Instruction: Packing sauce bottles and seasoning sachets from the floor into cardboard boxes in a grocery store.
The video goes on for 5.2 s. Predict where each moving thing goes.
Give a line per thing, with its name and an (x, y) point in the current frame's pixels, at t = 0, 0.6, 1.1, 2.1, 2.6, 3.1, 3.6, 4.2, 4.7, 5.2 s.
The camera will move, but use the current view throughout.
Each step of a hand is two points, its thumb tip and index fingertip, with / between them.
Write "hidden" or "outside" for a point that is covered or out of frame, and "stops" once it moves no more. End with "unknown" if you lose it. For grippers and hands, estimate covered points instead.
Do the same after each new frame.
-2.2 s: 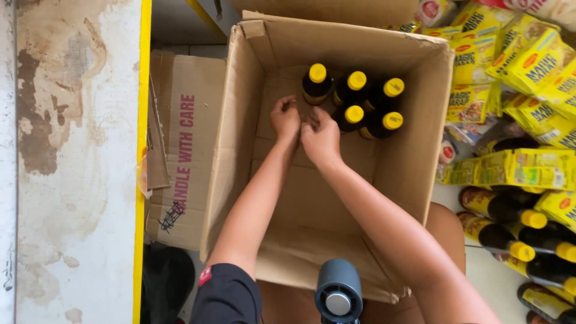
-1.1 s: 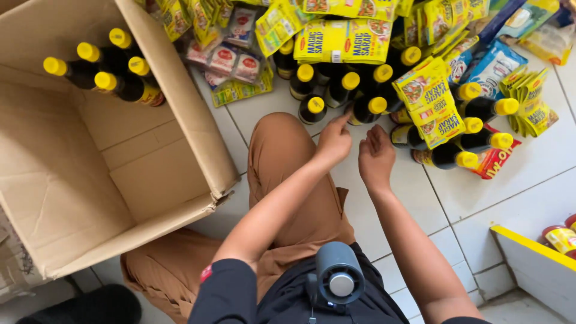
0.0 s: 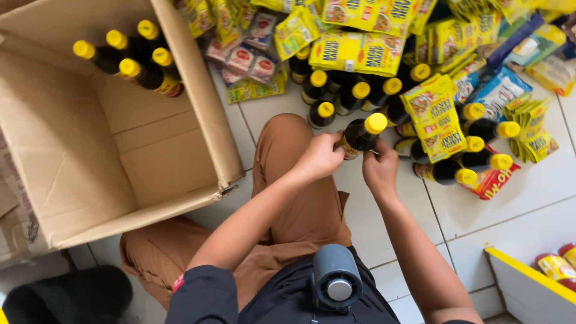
dark sauce bottle with yellow cap: (360, 135) (110, 84) (113, 76) (141, 75) (104, 77) stops
dark sauce bottle with yellow cap: (413, 149) (413, 149) (413, 149) (413, 149) (413, 149) (413, 149) (413, 149) (403, 157) (382, 157) (369, 157)
left hand: (341, 147)/(347, 137) (130, 113)/(123, 90) (129, 87)/(134, 78) (155, 90)/(156, 84) (135, 92)/(131, 87) (224, 87)/(222, 75) (363, 149)/(365, 136) (376, 164)/(388, 147) (360, 162)/(377, 144) (344, 165)/(355, 149)
right hand: (369, 149)/(365, 139) (165, 96)/(152, 88) (137, 88)/(130, 76) (166, 92)/(166, 87) (160, 91)/(162, 84) (263, 107)/(269, 85) (374, 150)/(382, 139) (389, 167)/(412, 155) (385, 167)/(391, 158) (370, 172)/(369, 161)

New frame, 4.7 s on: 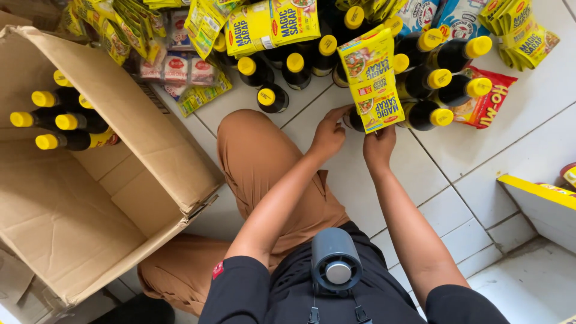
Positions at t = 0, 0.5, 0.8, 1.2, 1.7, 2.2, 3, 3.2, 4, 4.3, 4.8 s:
dark sauce bottle with yellow cap: (358, 118) (335, 126) (241, 128) outside outside (34, 114) (38, 112) (8, 116) stops
dark sauce bottle with yellow cap: (272, 98) (272, 98) (272, 98) (272, 98) (272, 98) (272, 98) (272, 98) (272, 98) (272, 98) (272, 98) (286, 91)
left hand: (339, 129)/(351, 104) (316, 140)/(324, 119) (242, 151)/(242, 122) (63, 168)/(33, 141) (24, 134)/(33, 121) (67, 118)/(80, 110) (77, 119)/(88, 113) (59, 126)/(82, 121) (110, 66)/(129, 49) (242, 65)/(247, 60) (269, 79)/(273, 82)
right hand: (369, 126)/(373, 114) (349, 138)/(345, 126) (284, 129)/(279, 125) (91, 131)/(77, 128) (52, 132)/(34, 114) (85, 115)/(75, 94) (97, 118)/(99, 107) (85, 127)/(90, 113) (179, 96)/(172, 68) (290, 89)/(292, 69) (301, 98)/(295, 76)

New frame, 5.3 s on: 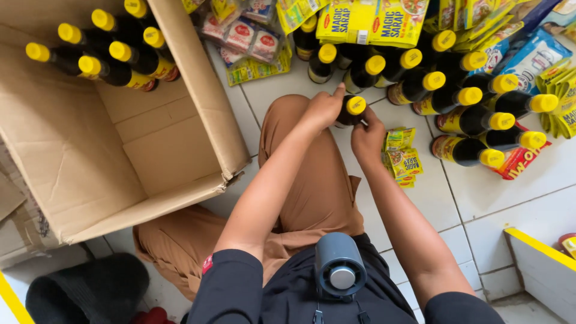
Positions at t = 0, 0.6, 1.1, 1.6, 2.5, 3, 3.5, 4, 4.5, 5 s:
dark sauce bottle with yellow cap: (63, 59) (63, 59) (63, 59) (63, 59) (63, 59) (88, 53) (80, 46) (73, 40) stops
dark sauce bottle with yellow cap: (351, 110) (193, 88) (48, 90) (110, 81) (126, 79) (149, 79) (148, 76) (159, 75) (92, 68) (92, 68)
left hand: (342, 83)/(338, 110) (131, 90)/(191, 98) outside/(61, 89) (76, 83)/(120, 81) (102, 77)/(134, 81) (122, 67)/(139, 65) (123, 60)/(139, 59) (142, 76)/(160, 84) (110, 86)/(118, 83) (192, 69)/(195, 49)
right hand: (361, 124)/(357, 104) (252, 101)/(237, 87) (95, 103)/(66, 72) (135, 94)/(127, 73) (141, 91)/(139, 78) (156, 94)/(161, 86) (158, 92)/(166, 87) (176, 94)/(178, 88) (139, 70)/(140, 66) (228, 67)/(225, 54)

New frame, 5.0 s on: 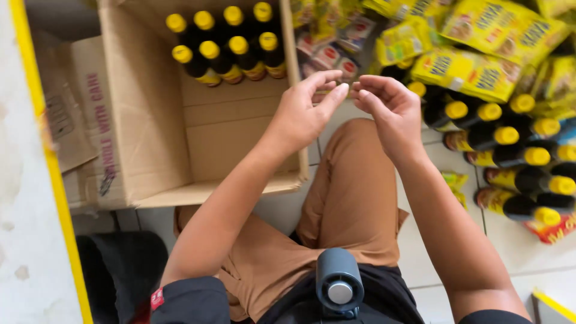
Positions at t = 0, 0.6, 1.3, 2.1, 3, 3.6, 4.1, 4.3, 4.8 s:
dark sauce bottle with yellow cap: (441, 112) (441, 112) (436, 125) (442, 105) (188, 68) (190, 77) (185, 55) (190, 52) (186, 49)
left hand: (344, 90)/(339, 72) (414, 120)/(414, 109) (410, 126)/(420, 116) (409, 116)/(406, 117) (191, 86)/(197, 77) (191, 79)/(201, 77) (192, 69)/(197, 65) (199, 69)/(205, 66) (197, 62)/(191, 52)
right hand: (363, 94)/(361, 82) (445, 137)/(446, 131) (435, 143)/(440, 129) (451, 123)/(441, 115) (200, 90)/(201, 68) (187, 85)/(179, 59) (178, 59)/(168, 42) (185, 57)/(175, 40) (191, 49)/(180, 36)

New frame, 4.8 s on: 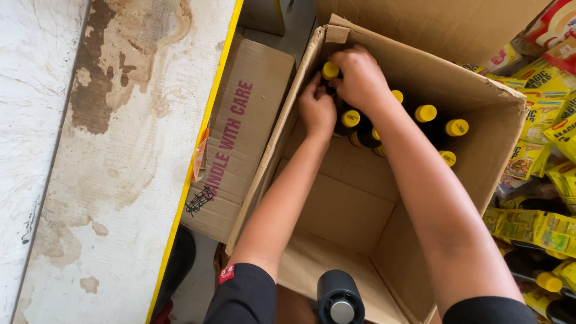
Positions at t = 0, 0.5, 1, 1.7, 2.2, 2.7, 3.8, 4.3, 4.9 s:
dark sauce bottle with yellow cap: (531, 268) (531, 268) (531, 268) (531, 268) (531, 268) (523, 275) (547, 300) (340, 120) (319, 105)
left hand: (323, 89)/(322, 72) (323, 95)/(320, 76) (331, 105)/(329, 96) outside/(569, 281) (481, 235)/(480, 219) (479, 245)/(486, 232) (476, 231)/(477, 216) (319, 100)/(320, 91) (305, 93)/(310, 91)
right hand: (336, 83)/(335, 61) (342, 85)/(338, 59) (384, 107)/(389, 87) outside (509, 276)/(513, 268) (495, 270)/(503, 260) (517, 269)/(524, 241) (326, 135)/(339, 118) (322, 114)/(328, 105)

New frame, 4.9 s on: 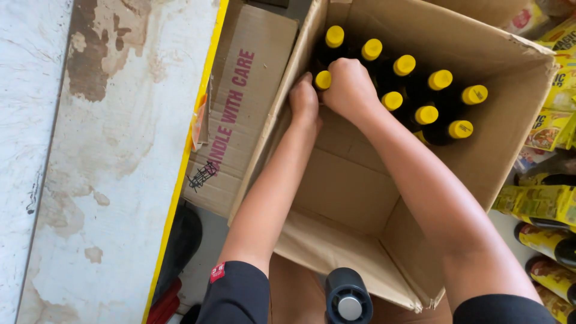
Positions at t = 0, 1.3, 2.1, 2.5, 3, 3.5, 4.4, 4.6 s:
dark sauce bottle with yellow cap: (321, 83) (316, 71) stops
dark sauce bottle with yellow cap: (547, 243) (547, 243) (547, 243) (547, 243) (506, 274) (504, 277) outside (516, 217)
left hand: (308, 73)/(314, 72) (449, 169)/(438, 142) (544, 308)/(530, 289) (504, 278)/(521, 266) (506, 279)/(512, 272) (500, 277)/(517, 271) outside (569, 298)/(568, 258)
right hand: (325, 93)/(331, 82) (509, 196)/(502, 174) outside/(532, 318) (534, 313)/(555, 313) (524, 309)/(542, 305) (523, 313)/(534, 305) outside outside

